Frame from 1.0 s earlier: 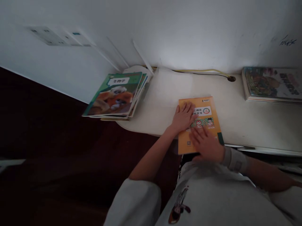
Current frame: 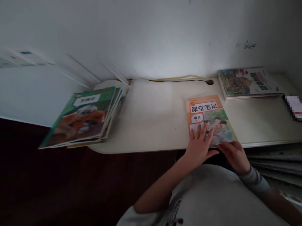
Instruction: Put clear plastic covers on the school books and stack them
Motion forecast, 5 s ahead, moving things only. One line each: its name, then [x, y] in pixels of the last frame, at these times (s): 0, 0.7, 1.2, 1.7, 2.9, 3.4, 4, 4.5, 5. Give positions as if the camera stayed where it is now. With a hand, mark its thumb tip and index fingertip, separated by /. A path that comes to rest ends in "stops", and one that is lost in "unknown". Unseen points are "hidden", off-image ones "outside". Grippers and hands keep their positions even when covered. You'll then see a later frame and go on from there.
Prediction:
orange Chinese workbook: [209, 121] [210, 118] [209, 121] [210, 119] [199, 122] [194, 122] [202, 119] [208, 119] [200, 123]
clear plastic book cover: [208, 121] [204, 113] [209, 121] [209, 120] [187, 125] [183, 125] hidden hidden [182, 127]
left hand: [219, 151]/[213, 129] [206, 137]/[206, 134] [159, 153]/[162, 162] [207, 138]/[197, 121] [173, 130]/[172, 123] [171, 128]/[171, 120] [198, 116]/[197, 122] [196, 115]/[196, 116] [172, 123]/[169, 116]
right hand: [223, 142]/[223, 136] [206, 138]/[199, 137] [221, 126]/[223, 116] [219, 125]/[224, 112] [177, 138]/[176, 130] [180, 129]/[177, 119] [195, 130]/[194, 106] [198, 119]/[192, 102] [182, 125]/[180, 118]

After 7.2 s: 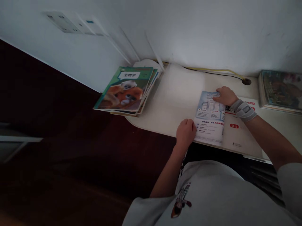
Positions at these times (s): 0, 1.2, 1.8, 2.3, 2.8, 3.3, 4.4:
orange Chinese workbook: [226, 122] [220, 122] [219, 120] [218, 121] [238, 122] [238, 122] [238, 132]
clear plastic book cover: [203, 117] [199, 117] [198, 117] [198, 119] [247, 115] [237, 121] [238, 130]
left hand: [192, 124]/[193, 127] [210, 136]/[206, 128] [222, 145]/[213, 127] [195, 143]/[200, 146] [248, 151]/[253, 135] [242, 98]/[239, 92] [222, 102]/[219, 106]
right hand: [213, 98]/[215, 93] [208, 93]/[208, 86] [201, 103]/[209, 94] [201, 99]/[207, 92] outside [227, 151]/[231, 133] [275, 128]/[272, 124]

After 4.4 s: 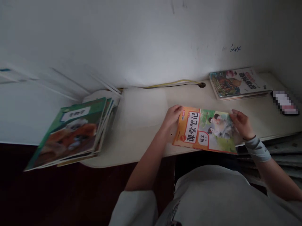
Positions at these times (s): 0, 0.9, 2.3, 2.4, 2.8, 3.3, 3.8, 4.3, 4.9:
orange Chinese workbook: [206, 130] [195, 123] [196, 120] [196, 120] [196, 120] [197, 121] [197, 121] [197, 120] [195, 118]
clear plastic book cover: [206, 128] [195, 122] [196, 117] [197, 117] [196, 117] [196, 117] [196, 118] [196, 116] [195, 115]
left hand: [184, 108]/[183, 113] [199, 126]/[192, 111] [182, 106]/[181, 106] [183, 105]/[182, 107] [176, 101]/[173, 97] [172, 106]/[173, 107] [173, 108]/[174, 109] [169, 103]/[169, 106] [164, 106]/[166, 104]
right hand: [231, 115]/[230, 112] [201, 131]/[200, 112] [192, 98]/[196, 97] [191, 100]/[194, 99] [196, 102]/[196, 100] [196, 101]/[196, 101] [199, 102]/[194, 97] [204, 104]/[204, 96] [215, 99]/[215, 95]

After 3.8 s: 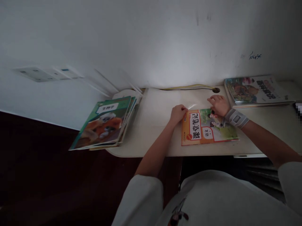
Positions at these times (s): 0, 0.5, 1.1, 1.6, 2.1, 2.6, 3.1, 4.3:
orange Chinese workbook: [209, 126] [209, 124] [208, 123] [208, 122] [208, 124] [210, 125] [210, 126] [211, 135]
clear plastic book cover: [208, 122] [207, 120] [208, 120] [209, 121] [210, 123] [211, 125] [211, 125] [213, 134]
left hand: [186, 110]/[187, 111] [184, 106]/[183, 109] [180, 109]/[181, 107] [180, 106]/[176, 114] [220, 106]/[219, 107] [215, 104]/[211, 108] [217, 105]/[210, 110] [210, 121]/[205, 121]
right hand: [211, 107]/[207, 101] [217, 109]/[217, 102] [230, 106]/[230, 102] [232, 100]/[234, 106] [231, 104]/[234, 109] [228, 119]/[236, 126] [232, 117]/[235, 121] [233, 129]/[233, 122]

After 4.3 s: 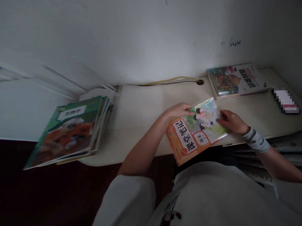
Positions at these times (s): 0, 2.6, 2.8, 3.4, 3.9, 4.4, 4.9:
orange Chinese workbook: [197, 130] [217, 106] [216, 109] [214, 104] [197, 123] [201, 125] [200, 127]
clear plastic book cover: [199, 128] [217, 106] [216, 109] [214, 104] [198, 119] [201, 123] [200, 125]
left hand: [194, 115]/[189, 116] [189, 120]/[189, 115] [187, 117]/[187, 113] [177, 121]/[179, 120] [189, 98]/[186, 99] [209, 139]/[208, 121] [206, 143]/[202, 128]
right hand: [218, 121]/[218, 114] [230, 107]/[228, 106] unknown

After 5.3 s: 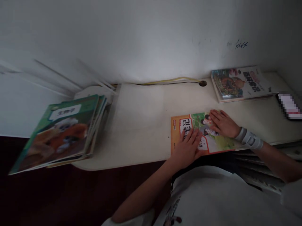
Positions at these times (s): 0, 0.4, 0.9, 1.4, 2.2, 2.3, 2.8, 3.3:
left hand: [204, 149]/[202, 133] [171, 120]/[169, 119] [172, 117]/[167, 108] [169, 119]/[166, 121] [197, 112]/[197, 114] [198, 111]/[198, 113] [198, 112]/[197, 114] [196, 112]/[195, 113]
right hand: [211, 125]/[209, 114] [210, 123]/[209, 114] [208, 120]/[206, 109] [220, 110]/[222, 114] [221, 108]/[223, 110] [220, 108]/[221, 109] [216, 110]/[222, 113] [201, 129]/[200, 114]

